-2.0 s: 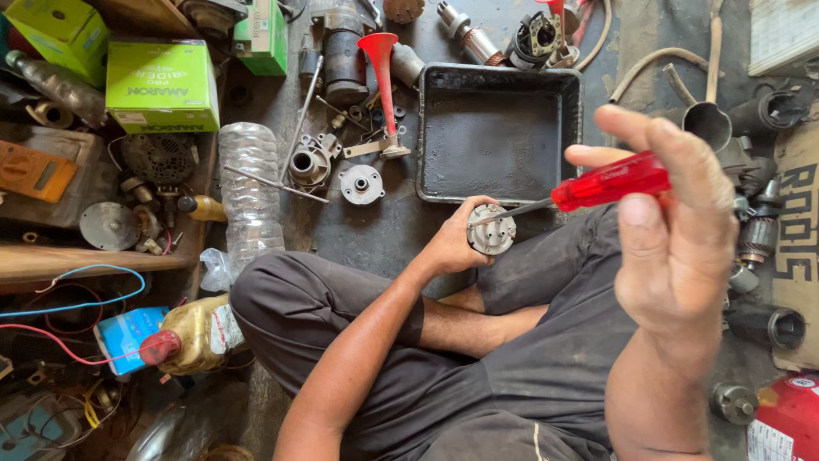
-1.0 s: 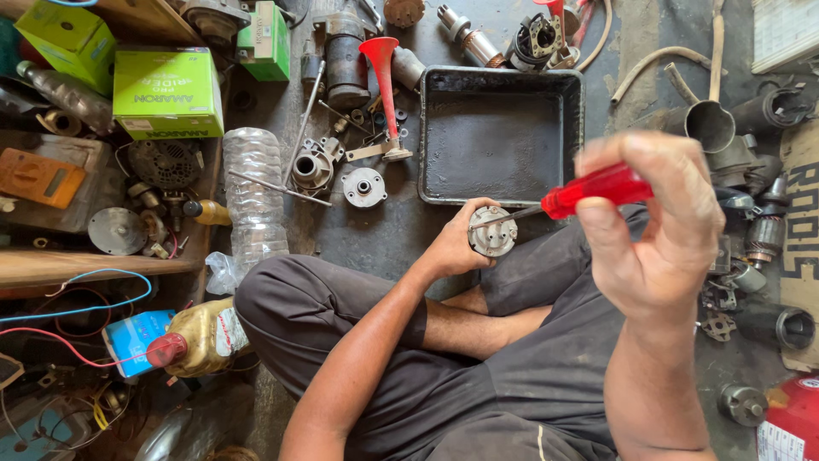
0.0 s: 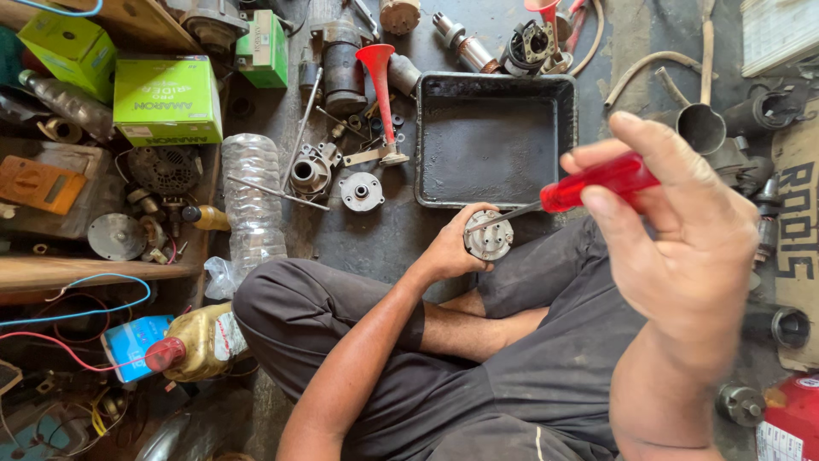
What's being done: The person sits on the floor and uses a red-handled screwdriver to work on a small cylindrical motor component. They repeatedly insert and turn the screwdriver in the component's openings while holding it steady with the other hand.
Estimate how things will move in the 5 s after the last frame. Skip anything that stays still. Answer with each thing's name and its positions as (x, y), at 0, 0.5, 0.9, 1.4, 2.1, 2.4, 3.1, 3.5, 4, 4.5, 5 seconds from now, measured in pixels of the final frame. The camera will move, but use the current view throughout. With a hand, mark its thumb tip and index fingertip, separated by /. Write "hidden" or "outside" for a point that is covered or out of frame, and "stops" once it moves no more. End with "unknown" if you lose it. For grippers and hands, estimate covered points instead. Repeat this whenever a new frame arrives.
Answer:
red-handled screwdriver: (567, 193) (555, 201) (603, 181) (580, 173) (583, 208) (628, 205) (613, 234) (603, 237) (593, 225) (588, 228) (582, 216)
right hand: (592, 187)/(630, 119) (574, 204)/(604, 142) (637, 126)/(592, 194) (643, 167)/(561, 154) (652, 215)/(596, 201) (679, 195)/(608, 218) (675, 173)/(586, 252) (686, 211)/(580, 226) (704, 193)/(594, 204) (690, 236)/(617, 191) (682, 204)/(587, 186)

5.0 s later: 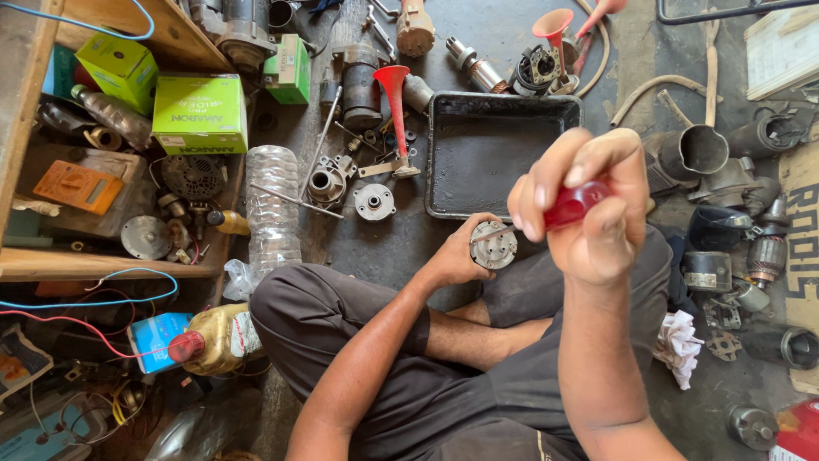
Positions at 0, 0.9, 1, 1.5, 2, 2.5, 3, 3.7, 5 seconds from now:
red-handled screwdriver: (563, 210) (572, 203) (574, 200) (576, 199) (569, 197) (579, 190) (580, 199) (596, 196) (642, 213)
left hand: (493, 278)/(498, 221) (493, 277)/(498, 220) (492, 278)/(498, 222) (493, 278)/(499, 221) (494, 275)/(497, 219) (494, 277)/(498, 220) (494, 279)/(500, 222) (501, 281)/(499, 222) (509, 275)/(502, 221)
right hand: (648, 196)/(568, 184) (658, 164)/(561, 193) (674, 159)/(568, 183) (676, 167)/(582, 170) (661, 164)/(566, 179) (693, 175)/(581, 175) (692, 183)/(580, 169) (668, 197)/(607, 170) (744, 225)/(651, 179)

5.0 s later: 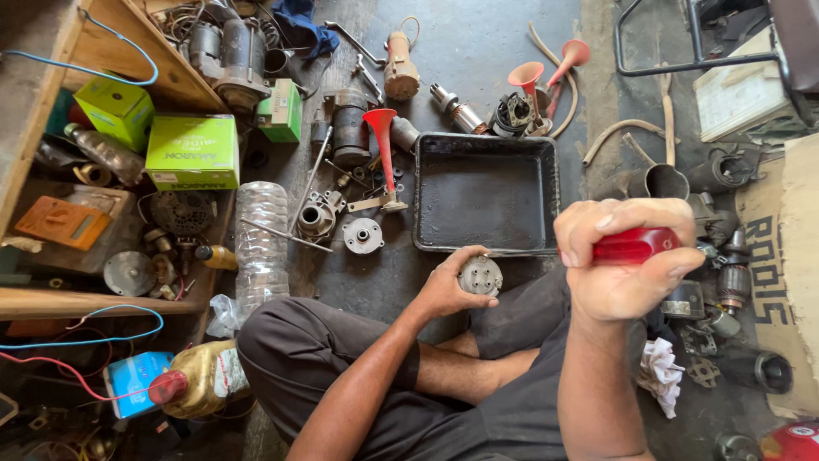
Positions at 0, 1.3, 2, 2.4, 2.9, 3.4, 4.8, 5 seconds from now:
red-handled screwdriver: (612, 250) (669, 241) (561, 293) (751, 319) (669, 303) (621, 285) (591, 251) (574, 238)
small metal screw: hidden (486, 251) hidden hidden hidden hidden (395, 279) (395, 279)
left hand: (494, 305)/(485, 252) (486, 258)/(485, 246) (406, 265)/(401, 259) (405, 262)/(403, 259) (503, 306)/(488, 249) (500, 306)/(490, 258) stops
right hand: (701, 263)/(618, 218) (811, 235)/(744, 230) (521, 286)/(529, 273) (705, 286)/(697, 291) (802, 354)/(694, 287) (775, 325)/(650, 259) (669, 268)/(690, 238) (673, 264)/(648, 230)

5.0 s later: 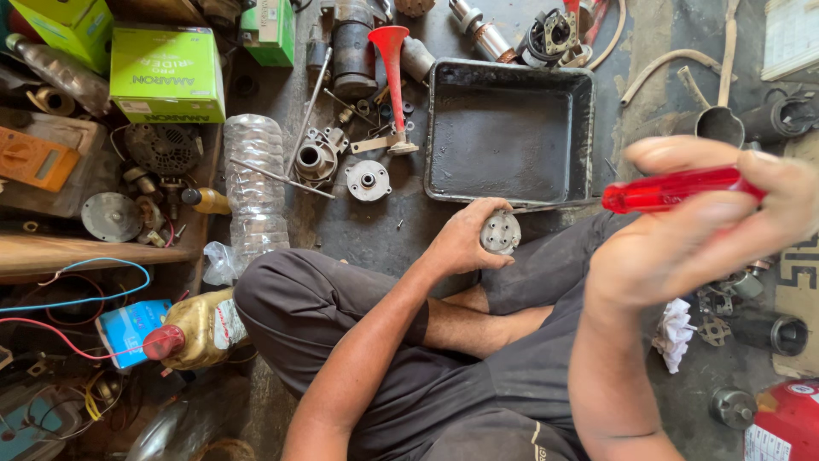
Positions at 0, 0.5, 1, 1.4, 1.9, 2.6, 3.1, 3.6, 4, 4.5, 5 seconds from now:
red-handled screwdriver: (633, 197) (671, 190) (704, 209) (727, 212) (704, 202) (652, 171) (648, 196) (627, 188) (621, 203) (646, 216) (624, 216)
right hand: (765, 237)/(731, 192) (802, 188)/(710, 159) (803, 172)/(687, 211) (806, 194)/(694, 187) outside/(704, 176) (799, 175)/(717, 120) (769, 157)/(729, 136) (686, 132)/(693, 112) (644, 183)/(680, 160) (702, 214)/(700, 190) (708, 204)/(682, 189)

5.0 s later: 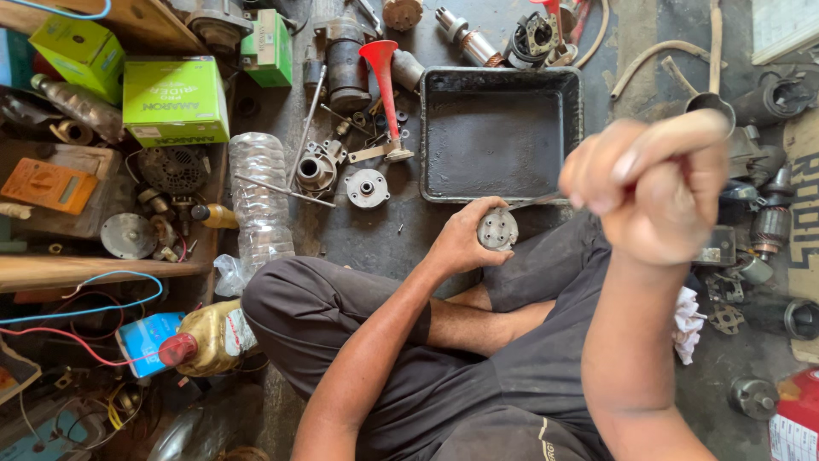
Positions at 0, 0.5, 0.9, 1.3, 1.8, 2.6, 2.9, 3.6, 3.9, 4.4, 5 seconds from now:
red-handled screwdriver: (582, 195) (600, 196) (616, 287) (577, 283) (702, 306) (689, 262) (693, 261) (682, 255) (646, 236) (600, 231) (572, 220)
left hand: (508, 255)/(505, 203) (507, 258)/(502, 198) (451, 191)/(441, 172) (407, 218)/(409, 218) (445, 212)/(441, 202) (487, 228)/(494, 189) (486, 228)/(493, 190) (484, 229)/(497, 194) (483, 229)/(494, 189) (471, 238)/(494, 196) (461, 237)/(484, 190)
right hand: (654, 175)/(635, 165) (752, 158)/(683, 164) (566, 264)/(580, 256) (539, 274)/(546, 265) (800, 325)/(751, 321) outside/(767, 297) outside/(777, 298) (816, 277)/(767, 286) (775, 267)/(729, 252) (737, 292)/(712, 212) (694, 255)/(672, 173)

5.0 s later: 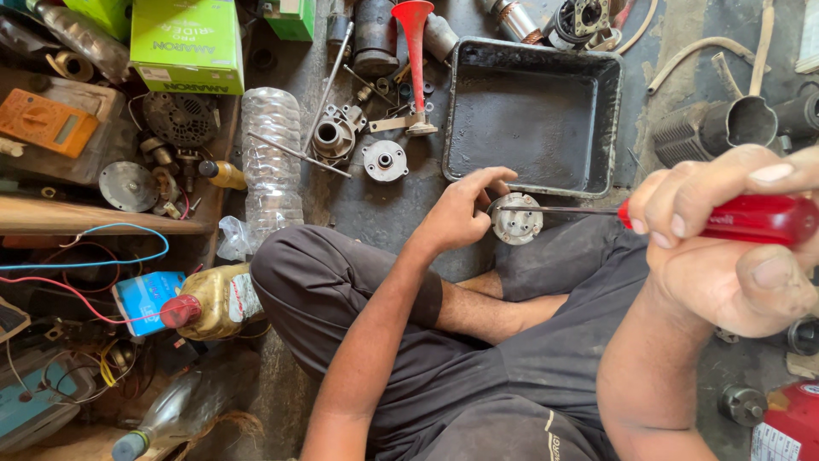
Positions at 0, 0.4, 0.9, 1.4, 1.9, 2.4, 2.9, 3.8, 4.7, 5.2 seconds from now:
red-handled screwdriver: (633, 214) (594, 209) (593, 217) (604, 201) (629, 190) (624, 198) (626, 202) (670, 174) (656, 224) (646, 202)
cylindrical motor component with silver end cap: (517, 219) (515, 218) (517, 219) (514, 217) (515, 218) (515, 217) (516, 219) (517, 215) (501, 213) (521, 215)
left hand: (480, 220)/(511, 174) (505, 256)/(523, 189) (502, 256)/(520, 189) (500, 254)/(519, 188) (500, 254)/(520, 190) (501, 254)/(521, 188) (501, 255)/(520, 188) (502, 246)/(511, 182) (510, 245)/(515, 186) (507, 245)/(515, 187)
right hand: (772, 265)/(761, 174) (643, 220)/(647, 185) (628, 214)/(683, 180) (617, 209)/(669, 162) (669, 195)/(716, 139) (616, 198)/(663, 153) (642, 187)/(703, 154) (686, 178)/(650, 171) (663, 241)/(624, 224) (728, 149)/(714, 141)

